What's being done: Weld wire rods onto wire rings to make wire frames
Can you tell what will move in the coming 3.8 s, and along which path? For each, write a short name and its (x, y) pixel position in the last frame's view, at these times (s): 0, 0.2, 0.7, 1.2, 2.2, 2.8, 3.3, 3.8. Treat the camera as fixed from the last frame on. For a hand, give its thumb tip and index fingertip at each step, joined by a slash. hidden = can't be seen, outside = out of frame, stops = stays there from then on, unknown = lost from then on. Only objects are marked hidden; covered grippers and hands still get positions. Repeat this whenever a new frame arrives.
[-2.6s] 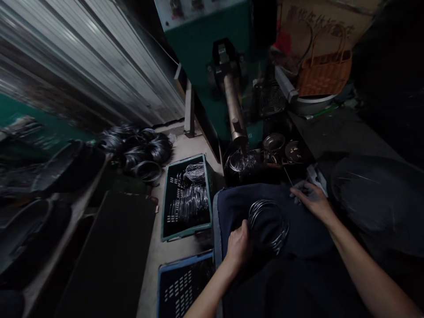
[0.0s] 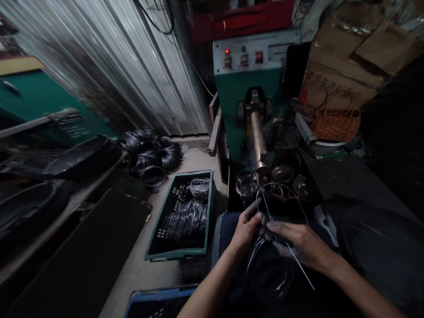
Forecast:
wire ring: (282, 215) (280, 212) (264, 178) (260, 171) (259, 237) (258, 223) (256, 213) (250, 178)
pair of straight wire rods: (287, 243) (284, 237) (284, 207) (279, 191) (272, 235) (270, 221) (267, 213) (257, 178)
left hand: (262, 214)/(259, 198) (261, 211)/(259, 197) (252, 178)/(250, 171) (248, 170)/(246, 165) (250, 224)/(250, 233) (250, 212)/(249, 220) (247, 203)/(249, 210) (243, 171)/(241, 177)
right hand: (282, 244)/(267, 227) (281, 241)/(266, 224) (271, 196)/(269, 195) (266, 186)/(265, 188) (281, 273)/(267, 241) (279, 255)/(265, 229) (275, 242)/(262, 219) (264, 173)/(263, 171)

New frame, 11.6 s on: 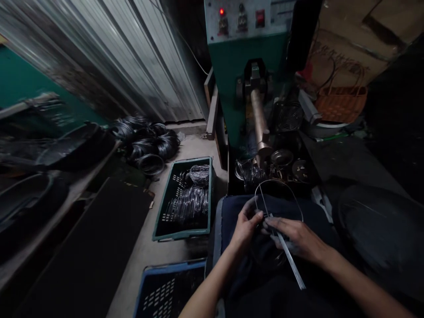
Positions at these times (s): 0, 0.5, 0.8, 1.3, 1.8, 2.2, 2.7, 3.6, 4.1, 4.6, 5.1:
wire ring: (279, 210) (284, 205) (285, 205) (284, 196) (282, 191) (271, 168) (262, 149) (264, 209) (263, 209) (260, 204) (259, 198)
bundle of straight wire rods: (286, 250) (293, 245) (295, 247) (297, 240) (295, 231) (291, 212) (286, 183) (306, 209) (302, 239) (299, 234) (298, 226)
right hand: (279, 239)/(265, 223) (284, 232)/(269, 217) (287, 232)/(271, 217) (286, 225)/(270, 210) (285, 220)/(270, 205) (274, 192)/(270, 187) (267, 167)/(265, 168) (297, 221)/(298, 221) (287, 227)/(271, 217) (283, 219)/(269, 211) (280, 214)/(268, 207)

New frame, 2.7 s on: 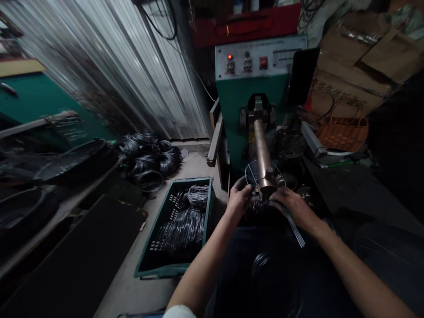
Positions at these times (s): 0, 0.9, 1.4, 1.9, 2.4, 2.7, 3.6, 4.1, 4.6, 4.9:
wire ring: (265, 181) (267, 258) (266, 258) (263, 250) (262, 243) (260, 237) (251, 187) (234, 193) hidden hidden
bundle of straight wire rods: (293, 225) (320, 267) (319, 313) (313, 303) (313, 293) (309, 283) (288, 180) (327, 228) (302, 286) (296, 289)
left hand: (253, 185)/(248, 176) (258, 247)/(256, 245) (258, 247)/(254, 248) (256, 240)/(252, 242) (253, 234)/(251, 237) (251, 229)/(250, 232) (242, 182)/(239, 184) (236, 190)/(232, 192) (263, 280)/(257, 282) (254, 288)/(257, 290)
right hand: (271, 203)/(269, 203) (310, 286)/(311, 283) (297, 287)/(277, 271) (292, 275)/(274, 262) (288, 269)/(273, 257) (285, 268)/(271, 251) (267, 186)/(269, 192) (314, 238)/(305, 229) (291, 281)/(296, 285) (286, 284)/(287, 291)

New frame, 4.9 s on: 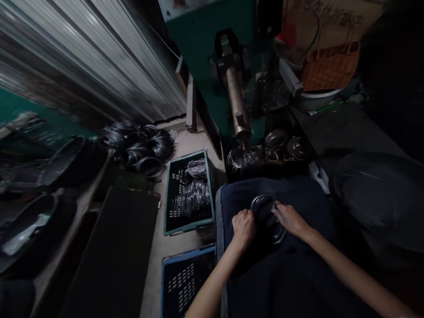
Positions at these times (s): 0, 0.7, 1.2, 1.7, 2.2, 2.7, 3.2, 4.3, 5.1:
wire ring: hidden (270, 197) (271, 192) (270, 185) (271, 183) (267, 176) (267, 176) (246, 143) (248, 148)
bundle of straight wire rods: (280, 211) (276, 234) (275, 222) (274, 214) (276, 211) (276, 207) (276, 207) (272, 171) (270, 183)
left hand: (249, 218)/(252, 219) (256, 204)/(253, 191) (256, 199)/(254, 187) (255, 193)/(253, 182) (256, 191)/(254, 181) (253, 186)/(251, 176) (252, 185)/(250, 175) (235, 145)/(234, 147) (234, 147)/(234, 148)
right hand: (272, 210)/(273, 214) (271, 231)/(259, 209) (270, 218)/(256, 198) (269, 208)/(256, 190) (270, 207)/(255, 189) (269, 202)/(253, 185) (268, 202)/(253, 185) (256, 158)/(254, 158) (259, 164)/(255, 168)

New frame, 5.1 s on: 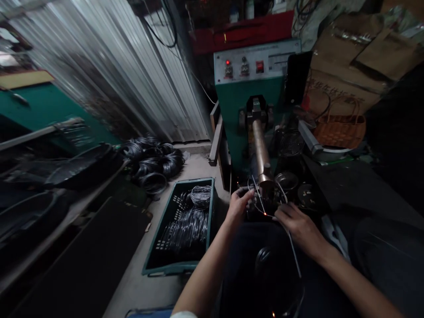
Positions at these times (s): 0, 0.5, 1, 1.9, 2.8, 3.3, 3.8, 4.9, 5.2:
wire ring: (268, 195) (272, 224) (274, 254) (265, 248) (260, 234) stops
bundle of straight wire rods: (291, 243) (307, 291) (318, 258) (312, 302) (307, 277) (307, 276) (316, 280) (310, 286) (311, 280)
left hand: (255, 191)/(253, 191) (261, 221)/(255, 222) (264, 238)/(260, 239) (255, 235)/(250, 239) (250, 221)/(246, 227) (250, 222)/(246, 228) (249, 224)/(245, 229) (250, 228)/(245, 233) (252, 225)/(247, 230)
right hand: (279, 215)/(274, 218) (298, 261)/(285, 261) (313, 268)/(313, 266) (289, 279)/(277, 261) (282, 259)/(272, 244) (283, 260)/(272, 245) (284, 272)/(274, 249) (286, 264)/(272, 251) (287, 263)/(274, 248)

